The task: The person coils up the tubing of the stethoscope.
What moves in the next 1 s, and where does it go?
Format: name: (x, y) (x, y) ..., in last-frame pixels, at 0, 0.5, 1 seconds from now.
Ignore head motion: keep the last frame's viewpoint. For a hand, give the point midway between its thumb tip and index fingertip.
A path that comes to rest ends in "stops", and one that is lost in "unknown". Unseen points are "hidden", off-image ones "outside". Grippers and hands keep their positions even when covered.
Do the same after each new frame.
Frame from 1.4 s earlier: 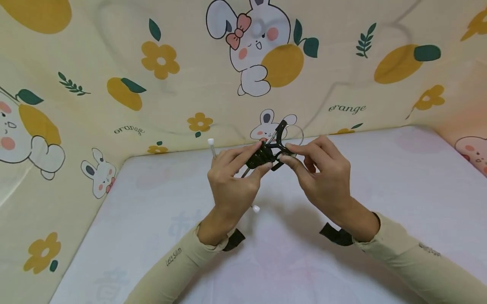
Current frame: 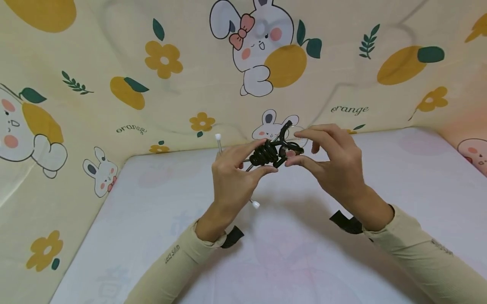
left hand: (276, 154) (275, 158) (268, 162)
right hand: (297, 148) (296, 153) (292, 160)

